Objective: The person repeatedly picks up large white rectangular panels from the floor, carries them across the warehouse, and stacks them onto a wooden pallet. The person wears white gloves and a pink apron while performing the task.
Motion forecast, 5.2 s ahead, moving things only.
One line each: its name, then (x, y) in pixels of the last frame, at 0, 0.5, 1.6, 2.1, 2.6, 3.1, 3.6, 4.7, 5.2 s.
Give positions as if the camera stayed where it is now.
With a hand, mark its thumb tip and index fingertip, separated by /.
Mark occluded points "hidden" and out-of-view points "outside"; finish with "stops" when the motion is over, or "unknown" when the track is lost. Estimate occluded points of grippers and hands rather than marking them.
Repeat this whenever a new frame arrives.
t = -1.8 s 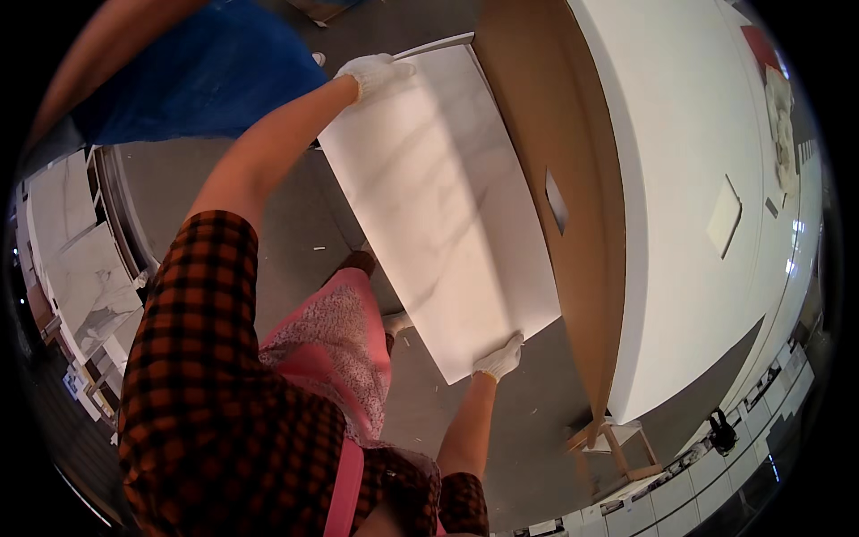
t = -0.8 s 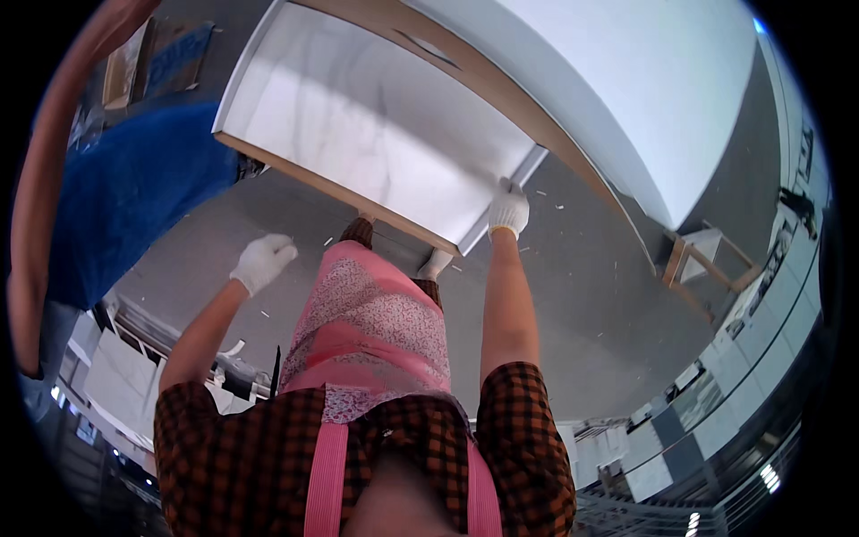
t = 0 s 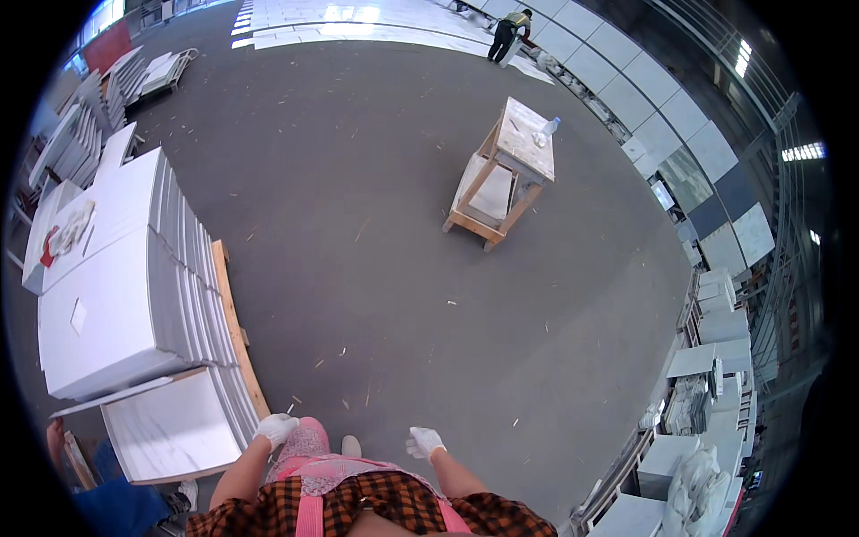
left hand: (294, 422)/(288, 425) (309, 284)/(301, 292) (412, 95)/(404, 99) (463, 84)/(457, 88) (498, 77)/(493, 79) (533, 87)/(529, 90) (529, 76)/(525, 80) (501, 70)/(497, 72) (504, 67)/(502, 69)
right hand: (409, 428)/(406, 432) (438, 315)/(434, 325) (479, 98)/(476, 103) (521, 90)/(516, 91) (531, 130)/(534, 133) (546, 134)/(547, 135) (547, 109)/(548, 110) (534, 102)/(534, 103) (524, 69)/(523, 70)

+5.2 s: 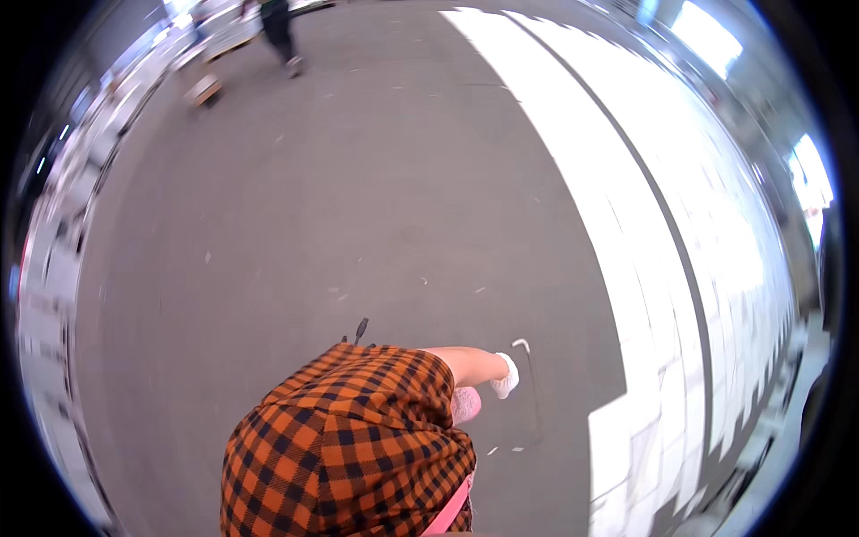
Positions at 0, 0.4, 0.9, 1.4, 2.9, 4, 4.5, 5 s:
thin metal hook rod with white handle: (534, 389) (534, 389) (534, 389) (503, 387) (600, 473) (591, 485) (584, 477) (593, 485)
left hand: (495, 389)/(493, 386) (520, 386)/(521, 385) (545, 418)/(544, 417) (510, 403)/(513, 400) (623, 445)/(614, 445) (583, 446)/(572, 448) (592, 443)/(581, 444) (612, 400)/(611, 390)
right hand: (526, 489)/(523, 485) (616, 473)/(610, 471) (568, 478)/(558, 479) (559, 475)/(551, 473) (605, 492)/(602, 490) (602, 468)/(597, 467) (600, 463)/(592, 465) (604, 478)/(597, 480)

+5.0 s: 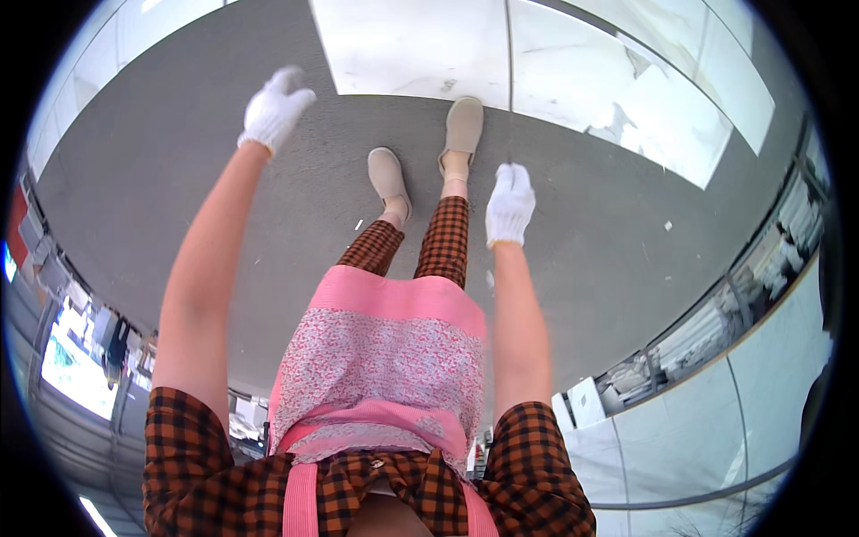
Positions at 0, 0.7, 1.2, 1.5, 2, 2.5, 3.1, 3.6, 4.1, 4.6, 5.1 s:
white marble panel with dark spots: (419, 48) (485, 113) (457, 87) (414, 143) (332, 202) (345, 182) (171, 227) (147, 293) (144, 278) (146, 267) (118, 265)
thin metal hook rod with white handle: (509, 181) (574, 279) (577, 204) (577, 204) hidden hidden hidden hidden hidden hidden hidden
left hand: (307, 95)/(297, 73) (287, 111)/(285, 99) (297, 76)/(293, 76) (202, 136)/(226, 137) (169, 300)/(204, 278) (207, 319)/(237, 282) (232, 382)/(238, 342) (292, 392)/(289, 351) (279, 382)/(275, 341) (245, 381)/(236, 340) (187, 370)/(178, 335)
right hand: (506, 167)/(505, 169) (600, 262)/(601, 263) (646, 134)/(644, 125) (639, 128)/(623, 127) (551, 65)/(518, 85) outside/(487, 8) unknown

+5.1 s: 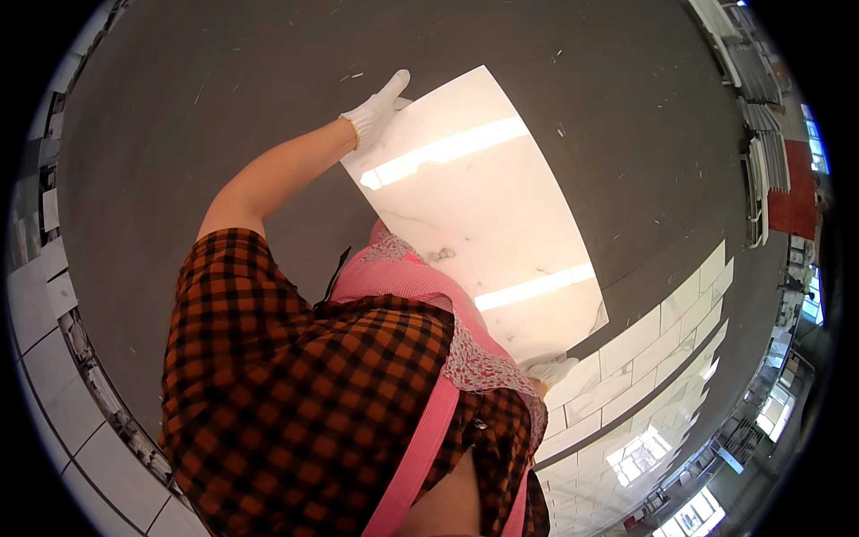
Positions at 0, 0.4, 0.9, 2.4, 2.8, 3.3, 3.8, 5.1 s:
white marble panel with dark spots: (481, 222) (514, 97) (570, 11) outside hidden hidden hidden hidden
left hand: (401, 76)/(419, 110) (374, 16)/(405, 36) outside outside unknown
right hand: (573, 356)/(558, 341) (631, 224)/(613, 211) (669, 99)/(655, 98) outside unknown

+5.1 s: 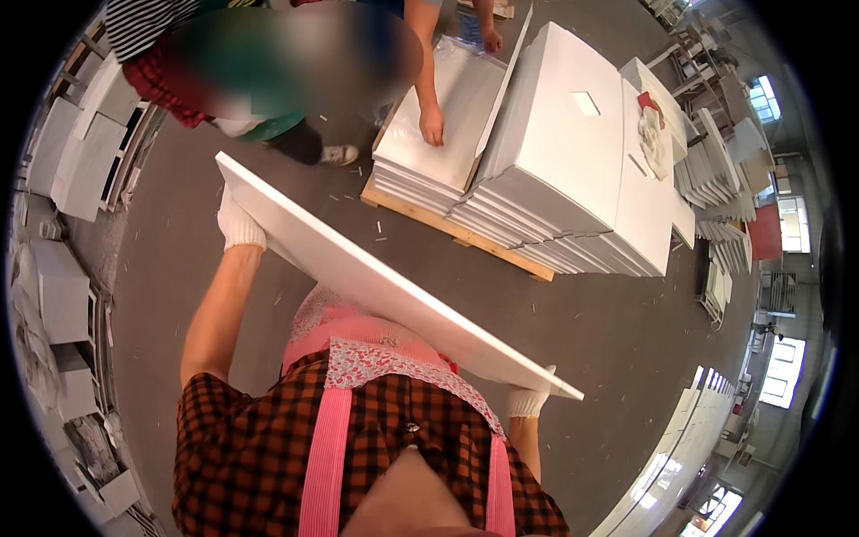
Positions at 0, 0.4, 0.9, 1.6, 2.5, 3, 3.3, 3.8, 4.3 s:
white marble panel with dark spots: (387, 298) (375, 289) (335, 280) (304, 275) (309, 245) (368, 98) (410, 80) (453, 73) (464, 87)
left hand: (231, 178)/(246, 178) (285, 132)/(302, 135) (294, 129)/(294, 145) (256, 155)/(256, 173) (263, 156)/(252, 152) (345, 46)/(329, 48) (416, 38)/(404, 39) (477, 56)/(468, 56) (472, 67)/(467, 64)
right hand: (553, 367)/(535, 366) (516, 427)/(494, 430) (460, 436)/(443, 427) (444, 395)/(457, 412) (430, 376)/(438, 395) (429, 290)/(418, 305) (418, 263)/(405, 266) (419, 209)/(411, 213) (425, 210)/(412, 222)

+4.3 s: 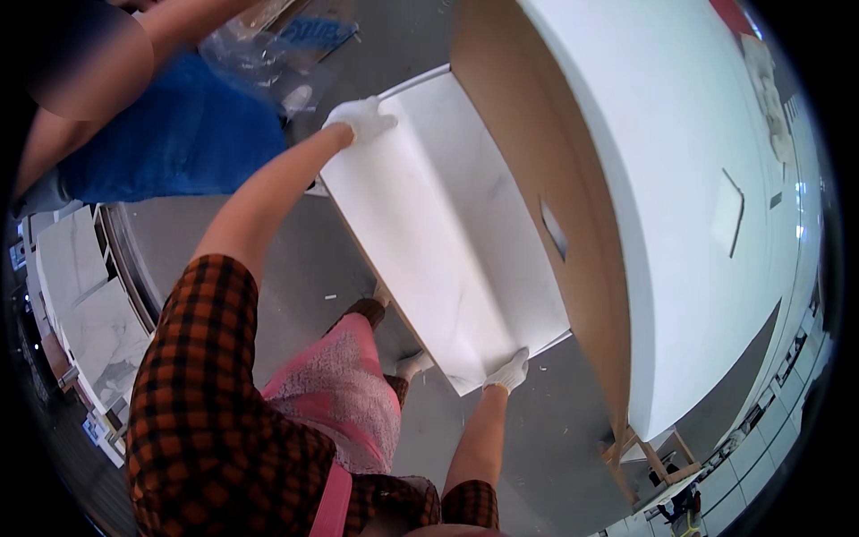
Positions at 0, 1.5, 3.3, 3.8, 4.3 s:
white marble panel with dark spots: (450, 235) (506, 408) hidden hidden hidden
left hand: (390, 119)/(374, 112) (495, 487)/(493, 468) (713, 407)/(708, 401) (742, 373)/(738, 366) (768, 332)/(763, 328)
right hand: (527, 348)/(519, 348) (440, 465)/(442, 461) (660, 444)/(654, 446) (717, 399)/(714, 399) (757, 349)/(753, 348)

